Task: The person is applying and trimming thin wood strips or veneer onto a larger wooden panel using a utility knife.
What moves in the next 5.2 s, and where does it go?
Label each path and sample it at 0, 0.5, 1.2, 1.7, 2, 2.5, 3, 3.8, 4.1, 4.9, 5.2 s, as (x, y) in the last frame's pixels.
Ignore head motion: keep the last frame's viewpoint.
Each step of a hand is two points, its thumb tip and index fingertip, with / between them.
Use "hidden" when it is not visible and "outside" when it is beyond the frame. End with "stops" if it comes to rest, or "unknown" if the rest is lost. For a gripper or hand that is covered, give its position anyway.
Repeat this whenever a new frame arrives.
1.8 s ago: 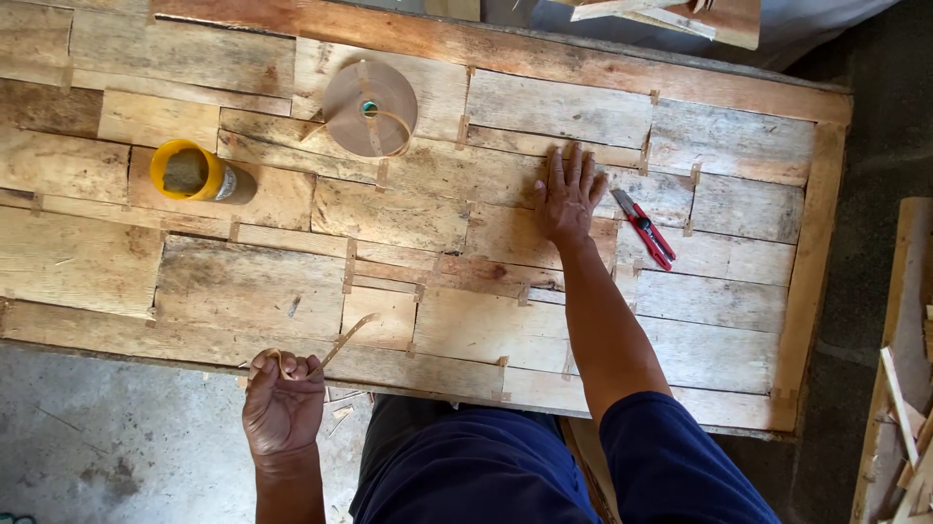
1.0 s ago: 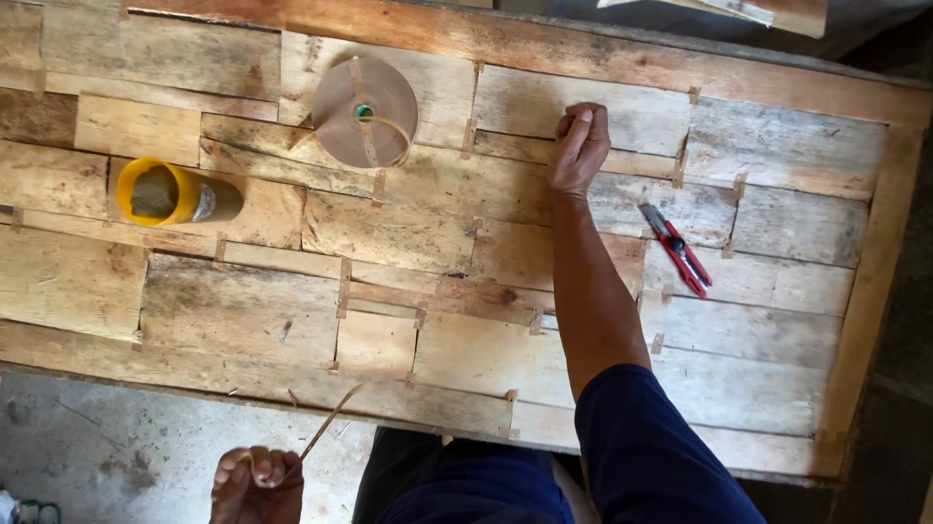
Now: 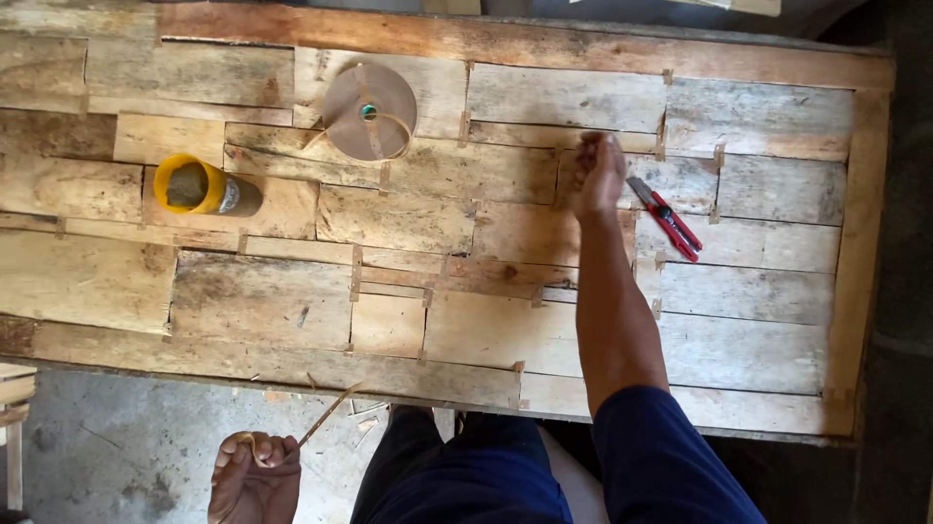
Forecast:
red utility knife: (665, 218) (641, 217) (603, 324) (559, 361) (530, 335) (395, 356) (496, 343) (578, 282) (543, 272) (405, 306) (351, 284)
thin brown strip of veneer tape: (321, 419) (275, 406) (134, 414) (104, 423) (113, 447) (149, 464) (206, 446) (249, 430) (237, 427) (180, 441) hidden
left hand: (238, 453)/(244, 448) (188, 425)/(204, 422) (92, 431)/(82, 432) (84, 426)/(66, 433) (69, 450)/(58, 456) (95, 476)/(88, 482) (158, 452)/(147, 460) (207, 432)/(199, 436) (209, 435)/(202, 438) (159, 440)/(148, 443) (115, 444)/(104, 445)
right hand: (610, 135)/(587, 141) (645, 235)/(664, 223) (598, 335)/(598, 324) (541, 365)/(557, 366) (518, 348)/(536, 345) (415, 349)/(403, 320) (521, 351)/(520, 318) (585, 288)/(601, 258) (550, 277)/(564, 251) (413, 307)/(400, 287) (365, 281)/(346, 256)

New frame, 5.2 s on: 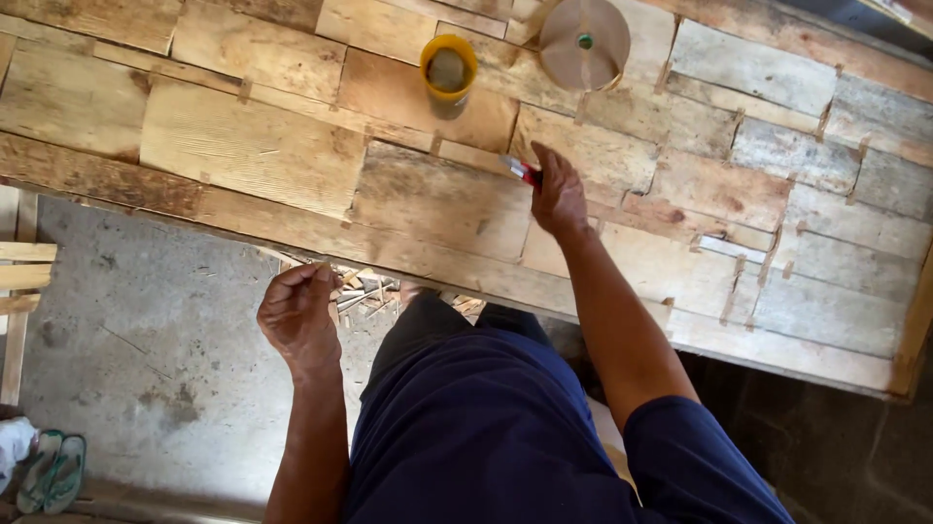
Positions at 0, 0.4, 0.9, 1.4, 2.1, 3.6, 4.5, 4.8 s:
red utility knife: (526, 173) (531, 147) (539, 144) (550, 144) (481, 235) (585, 192) (550, 212) (570, 201)
thin brown strip of veneer tape: hidden hidden hidden hidden (403, 233) (529, 200) (506, 219) (519, 204)
left hand: (324, 270)/(315, 268) (301, 283)/(295, 276) (418, 253)/(414, 247) (450, 230)/(447, 223) (376, 196)/(368, 197) (529, 206)/(481, 143) (517, 155)/(510, 159) (498, 138)/(508, 154)
right hand: (537, 174)/(536, 142) (531, 160)/(535, 127) (541, 158)/(541, 137) (541, 154)/(546, 143) (482, 240)/(488, 228) (554, 198)/(558, 175) (539, 214)/(546, 205) (549, 202)/(558, 196)

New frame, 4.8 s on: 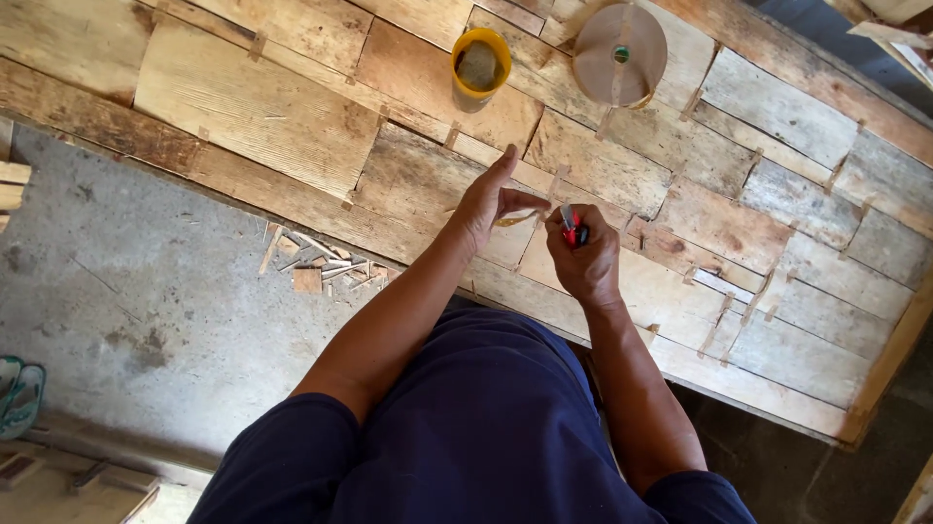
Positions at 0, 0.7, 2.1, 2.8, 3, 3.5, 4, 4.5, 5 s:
red utility knife: (571, 227) (557, 140) (531, 132) (529, 136) (546, 124) (550, 121) (546, 132) (564, 137) (549, 172)
thin brown strip of veneer tape: (519, 218) (529, 173) (517, 157) (519, 159) (520, 156) (524, 157) (517, 182) (509, 187) (504, 190)
left hand: (509, 147)/(516, 158) (528, 180)/(526, 184) (519, 161)/(513, 173) (519, 161)/(508, 176) (519, 165)/(511, 177) (517, 168)/(517, 180) (524, 159)/(519, 173) (517, 174)/(514, 175) (516, 173)/(514, 176)
right hand: (549, 224)/(560, 220) (539, 154)/(554, 149) (526, 148)/(540, 132) (526, 140)/(539, 132) (535, 146)/(553, 129) (531, 139)/(557, 128) (529, 156)/(554, 132) (558, 149)/(569, 134) (553, 190)/(556, 164)

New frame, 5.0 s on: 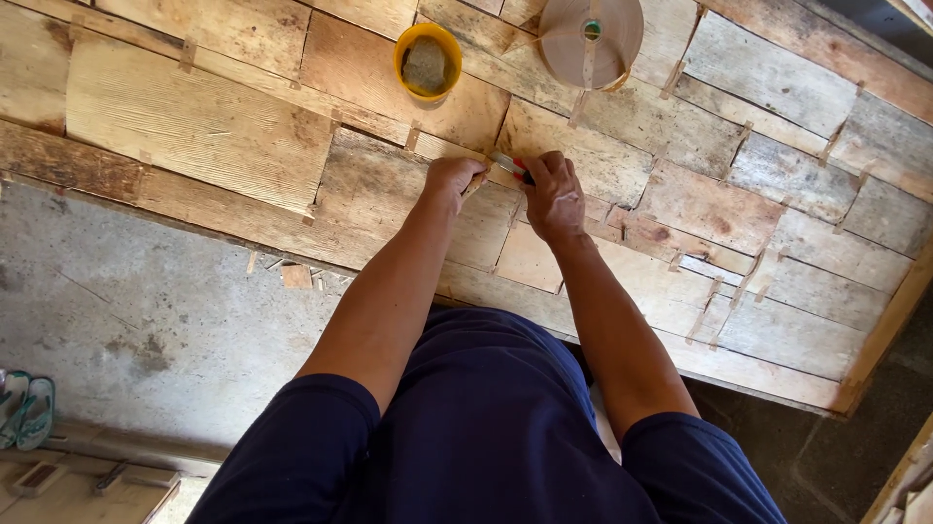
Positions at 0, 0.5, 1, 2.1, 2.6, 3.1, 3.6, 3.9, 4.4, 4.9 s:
red utility knife: (516, 169) (515, 172) (511, 170) (513, 137) (494, 221) (495, 238) (501, 240) (506, 238) (533, 209) (563, 151)
thin brown strip of veneer tape: (475, 182) (475, 180) (475, 177) (296, 202) (428, 231) (457, 242) (462, 235) (476, 229) (505, 207) (512, 180)
left hand: (487, 163)/(485, 166) (488, 162)/(486, 165) (486, 160)/(486, 162) (273, 194)/(284, 191) (439, 235)/(438, 233) (460, 249)/(460, 242) (467, 243)/(467, 233) (487, 235)/(482, 221) (500, 218)/(499, 215) (508, 185)/(508, 191)
right hand: (523, 188)/(523, 159) (524, 186)/(524, 164) (519, 186)/(519, 163) (488, 159)/(521, 142) (466, 228)/(462, 208) (468, 247)/(469, 228) (474, 235)/(484, 227) (487, 235)/(496, 230) (516, 205)/(526, 204) (556, 151)/(560, 147)

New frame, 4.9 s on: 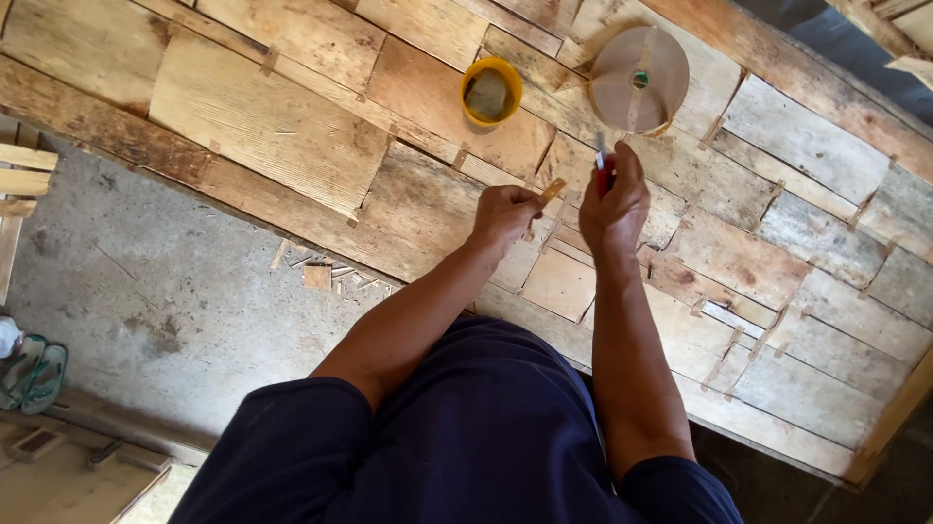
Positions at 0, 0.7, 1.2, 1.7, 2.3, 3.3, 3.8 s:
red utility knife: (604, 170) (586, 145) (585, 145) (594, 141) (580, 111) (595, 118) (574, 121)
thin brown strip of veneer tape: (548, 195) (539, 188) (552, 176) (554, 173) (551, 180) stops
left hand: (544, 200)/(543, 206) (548, 147)/(547, 154) (551, 138)/(555, 145) (549, 140)/(554, 146) (545, 140)/(555, 150) (548, 137)/(551, 141) (550, 139)/(548, 145)
right hand: (597, 170)/(602, 167) (574, 150)/(581, 146) (576, 148)/(583, 144) (581, 139)/(588, 137) (564, 123)/(585, 114) (587, 129)/(602, 114) (560, 124)/(582, 118)

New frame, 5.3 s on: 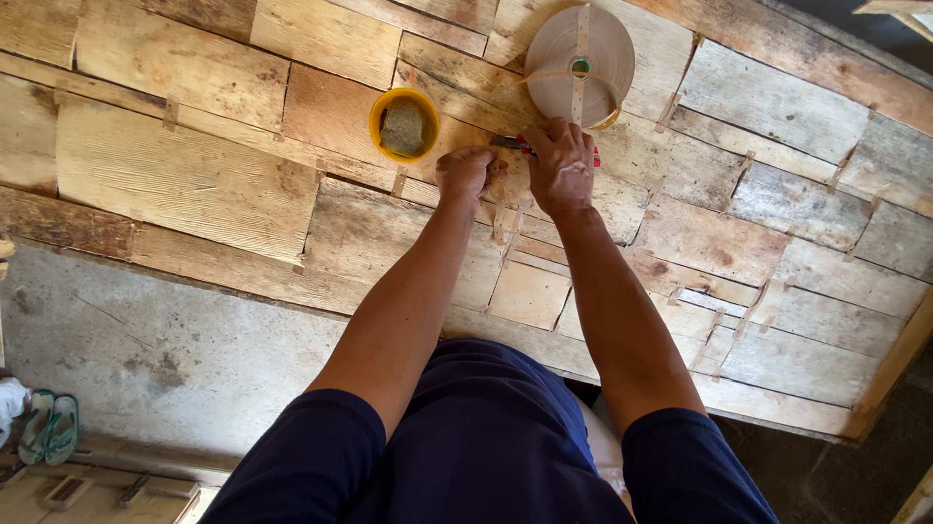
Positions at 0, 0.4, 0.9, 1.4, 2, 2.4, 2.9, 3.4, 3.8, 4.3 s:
red utility knife: (525, 146) (527, 148) (532, 136) (510, 128) (509, 142) (442, 254) (233, 382) (226, 394) (254, 377) (219, 391)
thin brown strip of veneer tape: (497, 186) (494, 186) (471, 201) (368, 272) (326, 284) (219, 314) (228, 379) (216, 399) (239, 383) (215, 323)
left hand: (491, 152)/(495, 152) (490, 150)/(493, 149) (466, 173)/(472, 176) (344, 253)/(348, 251) (299, 276)/(307, 272) (181, 307)/(195, 305) (223, 357)/(238, 357) (215, 383)/(222, 378) (239, 365)/(247, 357) (191, 265)/(213, 254)
right hand: (532, 153)/(526, 133) (534, 156)/(531, 136) (512, 146)/(538, 127) (490, 139)/(519, 126) (495, 148)/(515, 134) (435, 249)/(440, 245) (224, 389)/(193, 366) (222, 401)/(199, 382) (261, 382)/(231, 369) (235, 383)/(202, 372)

